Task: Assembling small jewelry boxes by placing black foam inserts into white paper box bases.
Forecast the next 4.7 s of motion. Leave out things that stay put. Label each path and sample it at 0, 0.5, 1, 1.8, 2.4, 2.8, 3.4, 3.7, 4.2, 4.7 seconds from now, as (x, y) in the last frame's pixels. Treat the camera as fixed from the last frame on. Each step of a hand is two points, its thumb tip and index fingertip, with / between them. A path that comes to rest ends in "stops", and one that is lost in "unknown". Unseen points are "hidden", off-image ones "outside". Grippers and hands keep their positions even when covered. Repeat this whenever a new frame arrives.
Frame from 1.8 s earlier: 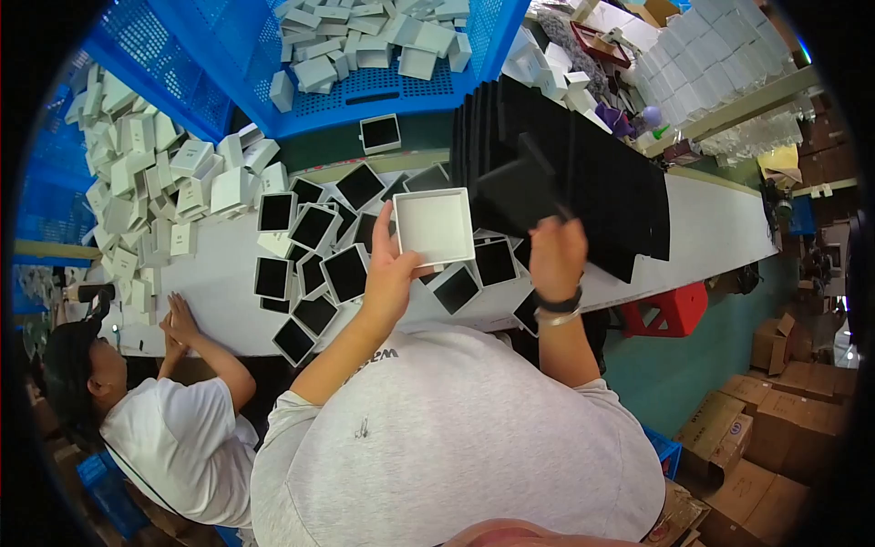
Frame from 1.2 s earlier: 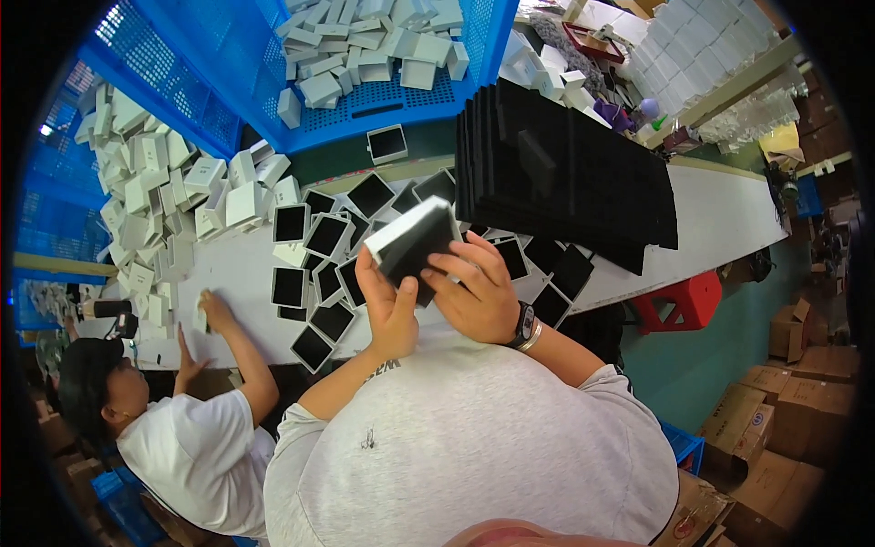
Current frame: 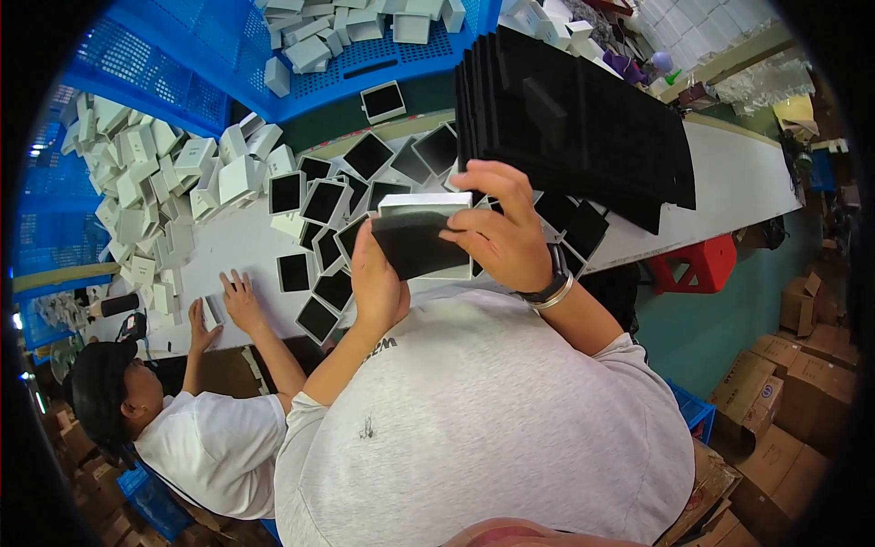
white paper box base: (424, 227) (427, 225) (426, 234) (426, 238) (401, 241) (360, 240) stops
black foam insert: (421, 243) (436, 234) (431, 242) (428, 245) (401, 243) (359, 241) stops
white paper box base: hidden hidden hidden hidden hidden (306, 45) (310, 54) (339, 76) (390, 179) (404, 223)
black foam insert: hidden hidden hidden hidden (545, 110) (554, 122) (557, 131) (534, 120) (414, 177) (405, 223)
left hand: (363, 229)/(384, 212) (374, 225)/(401, 211) (399, 230)/(404, 213) (408, 223)/(394, 205) (402, 272)/(369, 206) (283, 154)/(242, 139) (308, 68)/(309, 49) (318, 82)/(316, 79) (348, 174)/(371, 160) (378, 220)/(374, 195)
right hand: (448, 234)/(459, 217) (457, 204)/(464, 200) (439, 216)/(447, 194) (440, 227)/(441, 208) (434, 261)/(430, 223) (540, 139)/(559, 127) (550, 148)/(552, 134) (535, 129)/(535, 97) (456, 171)/(402, 155) (457, 198)/(433, 160)

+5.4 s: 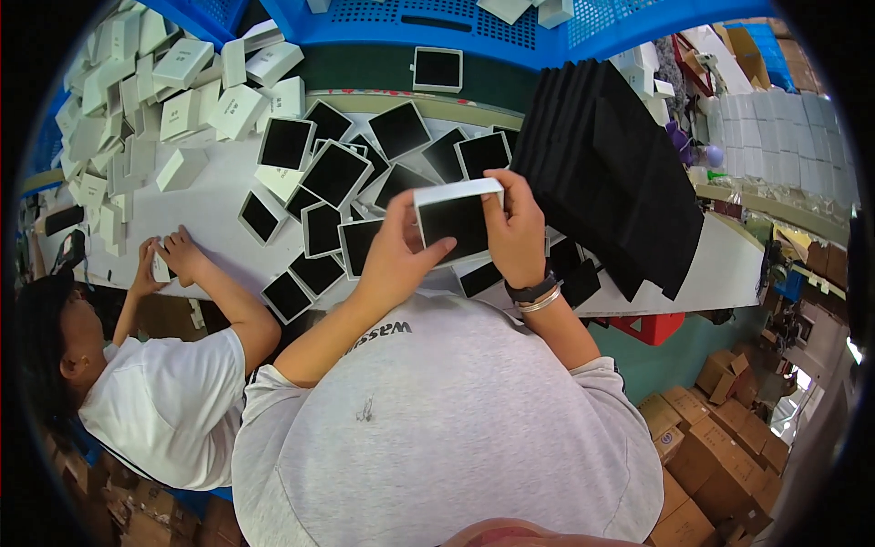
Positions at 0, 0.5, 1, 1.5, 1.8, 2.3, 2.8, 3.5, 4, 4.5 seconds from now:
white paper box base: (458, 219) (386, 187) (421, 107) stops
black foam insert: (455, 226) (375, 183) hidden hidden hidden hidden hidden hidden hidden hidden
white paper box base: hidden hidden outside (422, 72) (506, 271) (459, 271) (441, 276) (446, 253) (264, 209) (260, 214)
black foam insert: hidden hidden (653, 181) (653, 170) (525, 226) (475, 273) (446, 274) (447, 260) (263, 208) (258, 217)
left hand: (451, 243)/(428, 197) (350, 206)/(394, 128) outside (412, 128)/(411, 111) (473, 298)/(476, 288) (434, 322)/(439, 320) (422, 291)/(419, 252) (449, 302)/(408, 221) (243, 227)/(229, 177) (413, 63)/(405, 33)
right hand: (479, 194)/(482, 177) (558, 174)/(593, 137) (633, 185)/(628, 189) (656, 188)/(681, 188) (547, 255)/(552, 258) (500, 342)/(482, 345) (520, 318)/(539, 267) (469, 294)/(473, 251) (562, 228)/(574, 197) (602, 155)/(638, 140)

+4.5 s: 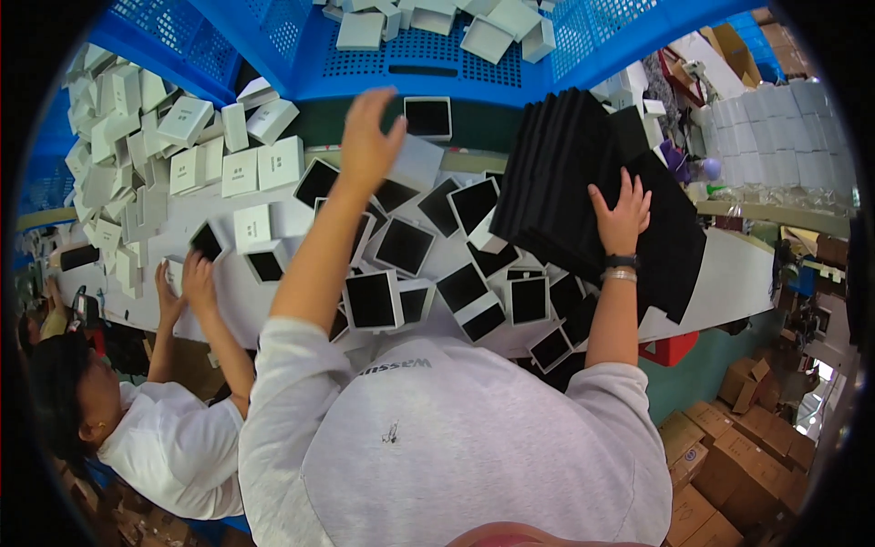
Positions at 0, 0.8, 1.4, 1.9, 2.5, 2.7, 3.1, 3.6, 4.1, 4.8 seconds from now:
white paper box base: (360, 31) (370, 89) (404, 301) (362, 235) (403, 266) (405, 283) (285, 250) stops
black foam insert: hidden (636, 221) (418, 281) (372, 223) (408, 268) (407, 287) (280, 251) stops
large blue plastic crate: (431, 27) (431, 27) (431, 27) (431, 27) (431, 27) (431, 27) (431, 27) outside outside outside
left hand: (396, 123)/(385, 93) (339, 97)/(371, 88) (373, 336)/(415, 268) (320, 281)/(366, 224) (370, 278)/(366, 248) (378, 280)/(372, 260) (283, 223)/(265, 184) unknown
right hand: (590, 192)/(625, 171) (645, 235)/(651, 217) (444, 336)/(402, 311) (391, 236)/(397, 128) (430, 283)/(430, 234) (412, 286)/(414, 248) (604, 157)/(645, 134) (695, 89)/(710, 84) (769, 75)/(755, 77) (755, 48)/(742, 50)

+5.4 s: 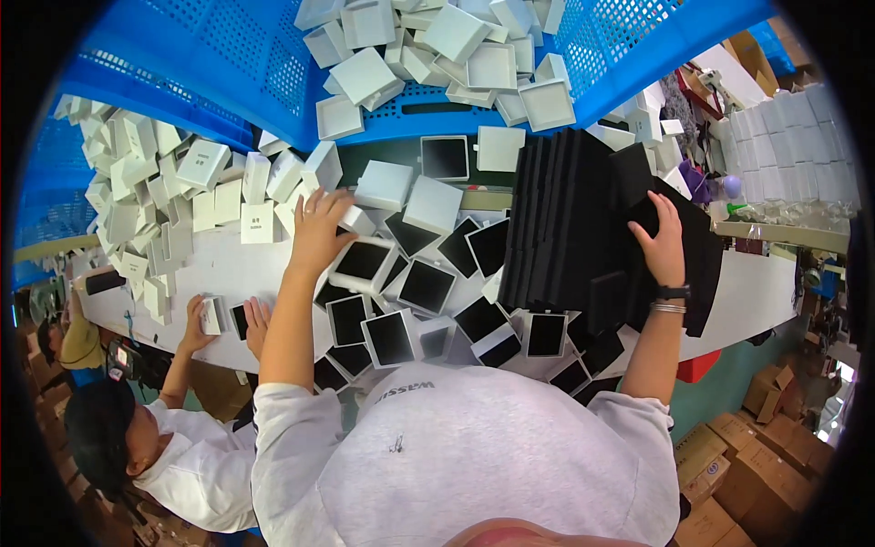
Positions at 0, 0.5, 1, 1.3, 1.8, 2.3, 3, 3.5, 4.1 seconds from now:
white paper box base: (354, 220) (383, 234) (452, 289) (451, 304) (464, 339) (463, 356) (477, 358) (459, 333) (482, 375)
black foam insert: (633, 175) (645, 173) (489, 327) (485, 365) (500, 364) (491, 373) (490, 399) (474, 374) (486, 388)
black foam insert: hidden hidden (492, 307) (491, 350) (507, 364) (500, 367) (532, 407) (516, 426) (514, 428)
left hand: (351, 233)/(349, 203) (367, 243)/(360, 224) (450, 305)/(452, 280) (447, 335)/(441, 305) (473, 370)/(457, 332) (487, 409)/(462, 353) (475, 415)/(476, 368) (453, 391)/(433, 351) (456, 405)/(449, 369)
right hand: (631, 224)/(653, 193) (647, 202)/(655, 189) (527, 351)/(528, 349) (494, 393)/(494, 366) (487, 394)/(506, 361) (483, 381)/(510, 356) (554, 407)/(563, 399) (511, 403)/(517, 381) (519, 396)/(525, 388)

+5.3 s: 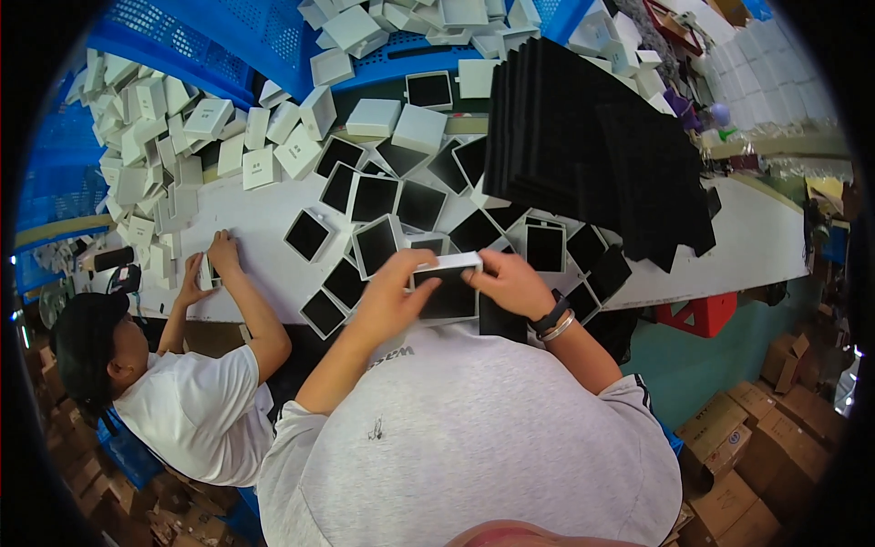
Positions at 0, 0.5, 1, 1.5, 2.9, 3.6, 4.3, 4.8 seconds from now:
white paper box base: (447, 284) (307, 231) (307, 231) (307, 231) (307, 231) hidden hidden hidden
black foam insert: (446, 293) (306, 231) (306, 231) (306, 231) (306, 231) hidden hidden hidden
black foam insert: (502, 315) (492, 259) (398, 187) (404, 217) (394, 236) hidden hidden hidden
white paper box base: (317, 112) (312, 108) (377, 170) (396, 214) (388, 225) hidden hidden hidden
white paper box base: (373, 118) (373, 118) (373, 118) (373, 118) (373, 118) (376, 119) (353, 141) (465, 193)
black foam insert: hidden hidden hidden hidden hidden (590, 199) (598, 165) (468, 193)
left hand: (427, 278)/(422, 259) (307, 129)/(285, 116) (361, 171)/(366, 161) (389, 224)/(387, 198) (392, 261)/(356, 186) (357, 122)/(338, 119) (335, 167)/(344, 140) (431, 204)/(434, 173)
right hand: (467, 274)/(475, 274) (509, 251)/(509, 228) (431, 222)/(407, 217) (436, 283)/(407, 246) (412, 250)/(422, 223) (590, 188)/(626, 164) (603, 191)/(610, 172) (496, 240)/(483, 208)

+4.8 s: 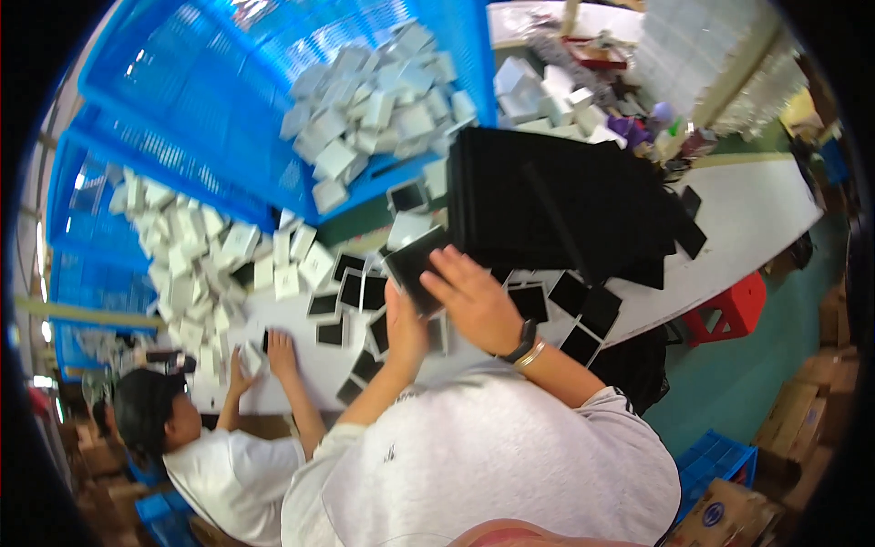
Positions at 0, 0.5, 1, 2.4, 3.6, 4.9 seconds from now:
white paper box base: (407, 230) (407, 230) (407, 230) (352, 248) (334, 252) (334, 252)
black foam insert: hidden hidden hidden (354, 248) (334, 252) (334, 252)
white paper box base: (417, 271) (417, 307) (405, 326) hidden hidden hidden
black foam insert: (422, 271) (421, 310) (409, 329) hidden hidden hidden
black foam insert: hidden hidden hidden (575, 220) (389, 314) hidden
left hand: (399, 286)/(403, 264) (416, 322)/(401, 296) (410, 349)/(391, 314) (331, 247)/(361, 227) (377, 314)/(372, 302) (432, 317)/(419, 279)
right hand: (449, 300)/(426, 277) (440, 341)/(426, 299) (426, 330)/(425, 314) (580, 213)/(583, 204) (418, 336)/(401, 323) (555, 225)/(567, 202)

